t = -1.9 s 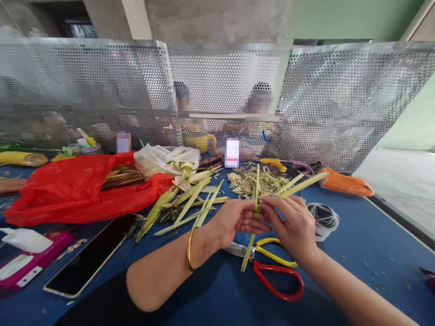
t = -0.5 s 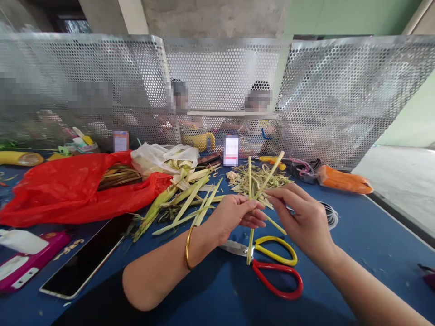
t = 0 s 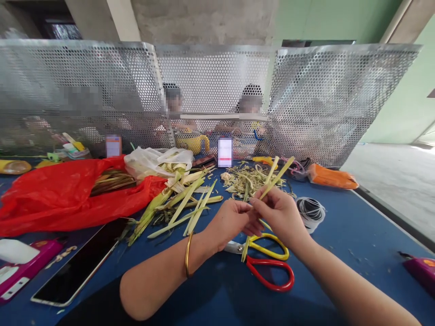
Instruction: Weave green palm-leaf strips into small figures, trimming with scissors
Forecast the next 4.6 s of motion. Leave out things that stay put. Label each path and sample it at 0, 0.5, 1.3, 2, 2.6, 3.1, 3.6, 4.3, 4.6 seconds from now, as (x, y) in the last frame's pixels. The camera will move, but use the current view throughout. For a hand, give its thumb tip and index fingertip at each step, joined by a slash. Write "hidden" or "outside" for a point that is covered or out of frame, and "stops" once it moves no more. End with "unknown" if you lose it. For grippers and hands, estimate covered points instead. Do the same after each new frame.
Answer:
woven palm-leaf strips: (256, 206) (232, 192) (230, 193) (229, 194) (230, 187) (229, 185) (230, 185) (233, 194) (240, 200)
left hand: (266, 208)/(264, 222) (232, 190)/(242, 191) (232, 189)/(238, 189) (233, 192)/(238, 191) (233, 189)/(241, 192) (233, 184)/(241, 188) (235, 184)/(242, 189) (237, 191)/(243, 192) (244, 196)/(252, 199)
right hand: (252, 199)/(256, 204) (240, 235)/(233, 231) (234, 234)/(226, 232) (238, 229)/(227, 224) (247, 220)/(238, 215) (247, 220)/(238, 214) (246, 222)/(238, 214) (241, 221)/(232, 215) (238, 232)/(232, 233)

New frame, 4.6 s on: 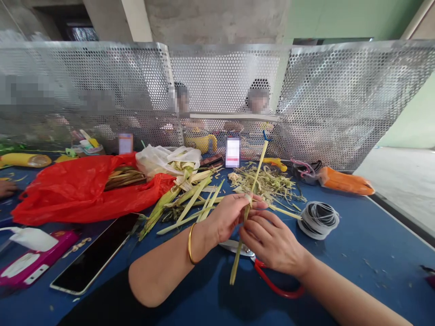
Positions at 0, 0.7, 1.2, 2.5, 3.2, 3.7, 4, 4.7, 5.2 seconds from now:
woven palm-leaf strips: (249, 201) (253, 203) (252, 202) (253, 199) (251, 198) (255, 200) (257, 208) (252, 205) (265, 207)
left hand: (254, 198)/(262, 201) (257, 199)/(265, 202) (254, 204)/(262, 207) (262, 208)/(263, 208) (257, 199)/(259, 201) (264, 206)/(258, 214) (272, 214)/(269, 218) (261, 203)/(258, 206) (271, 213)/(268, 221)
right hand: (247, 234)/(241, 235) (268, 195)/(274, 207) (265, 202)/(271, 211) (264, 204)/(264, 203) (264, 204)/(262, 208) (269, 204)/(259, 197) (265, 206)/(260, 210) (259, 221)/(249, 222) (267, 201)/(273, 212)

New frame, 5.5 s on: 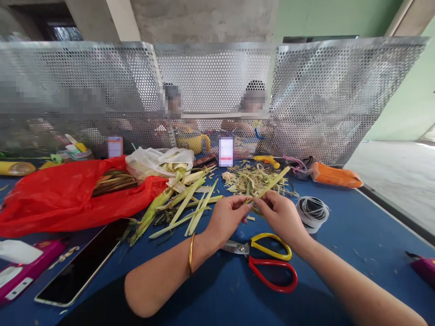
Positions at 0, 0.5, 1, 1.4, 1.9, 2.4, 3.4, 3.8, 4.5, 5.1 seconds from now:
woven palm-leaf strips: (251, 201) (244, 201) (249, 203) (250, 204) (253, 205) (251, 206) (251, 204) (253, 208) (269, 227) (263, 222)
left hand: (255, 205)/(256, 202) (248, 197)/(239, 195) (256, 202)/(245, 200) (254, 207)/(247, 202) (256, 207)/(251, 205) (253, 201)/(245, 201) (255, 203)/(247, 204) (257, 211)/(258, 218) (269, 232)/(270, 243) (272, 225)/(265, 239)
right hand: (255, 199)/(263, 210) (256, 207)/(248, 209) (261, 189)/(263, 199) (252, 198)/(258, 208) (256, 196)/(266, 208) (266, 188)/(258, 198) (256, 200)/(257, 207) (256, 202)/(261, 211) (272, 183)/(276, 191) (277, 179)/(283, 186)

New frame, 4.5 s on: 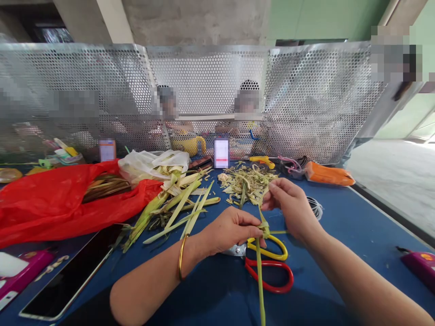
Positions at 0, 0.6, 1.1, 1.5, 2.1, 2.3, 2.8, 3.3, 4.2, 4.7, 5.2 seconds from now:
woven palm-leaf strips: (263, 228) (258, 223) (245, 207) (238, 202) (240, 201) (241, 202) (239, 201) (234, 194) (242, 202) (248, 212) (250, 217)
left hand: (264, 232)/(265, 243) (266, 226)/(260, 239) (256, 210)/(254, 220) (246, 201)/(244, 209) (245, 204)/(242, 206) (248, 209)/(246, 208) (250, 204)/(248, 205) (242, 200)/(243, 197) (244, 195)/(249, 204) (252, 212)/(250, 222) (257, 212)/(258, 227)
right hand: (266, 184)/(270, 191) (270, 180)/(276, 186) (259, 191)/(258, 187) (252, 202)/(251, 210) (238, 224)/(228, 218) (237, 223)/(233, 221) (236, 241)/(236, 244) (248, 219)/(238, 209) (252, 194)/(252, 208) (249, 197)/(256, 209) (250, 201)/(252, 211)

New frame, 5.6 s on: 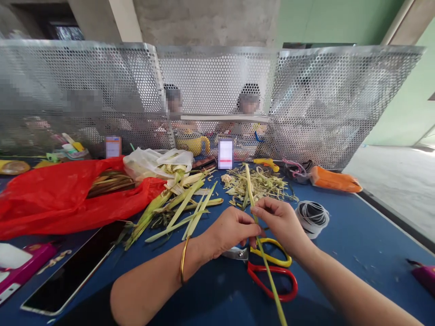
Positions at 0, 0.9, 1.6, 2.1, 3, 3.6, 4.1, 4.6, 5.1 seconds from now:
woven palm-leaf strips: (257, 226) (246, 203) (247, 203) (245, 200) (245, 202) (248, 203) stops
left hand: (264, 229)/(264, 242) (256, 208)/(255, 204) (252, 204)/(253, 200) (248, 201)/(251, 199) (249, 201)/(248, 205) (249, 199)/(254, 204) (246, 195)/(253, 203) (247, 200)/(248, 196) (251, 206)/(252, 203)
right hand: (254, 205)/(257, 215) (246, 220)/(251, 236) (246, 222)/(250, 238) (244, 223)/(248, 239) (252, 211)/(257, 222) (257, 205)/(253, 209) (259, 202)/(253, 205) (261, 205)/(255, 200) (256, 205)/(252, 208)

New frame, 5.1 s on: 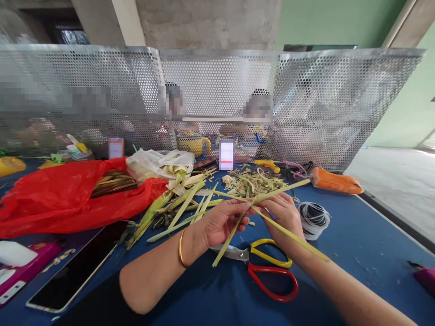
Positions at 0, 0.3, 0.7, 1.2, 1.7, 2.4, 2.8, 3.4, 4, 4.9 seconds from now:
woven palm-leaf strips: (250, 203) (249, 205) (248, 206) (249, 215) (254, 231) (244, 208) (240, 210) (245, 212) (241, 205) (251, 211)
left hand: (251, 206)/(252, 203) (251, 206)/(252, 205) (253, 206)/(255, 207) (254, 208)/(254, 218) (268, 225)/(264, 243) (244, 208)/(248, 209) (251, 207)/(250, 209) (256, 211)/(254, 212) (248, 203)/(245, 201) (260, 222)/(259, 220)
right hand: (256, 205)/(252, 208) (252, 211)/(246, 215) (253, 211)/(249, 217) (265, 220)/(269, 232) (256, 207)/(260, 213) (253, 221)/(249, 225) (241, 233)/(238, 221) (251, 212)/(249, 218) (251, 206)/(253, 215) (257, 206)/(265, 216)

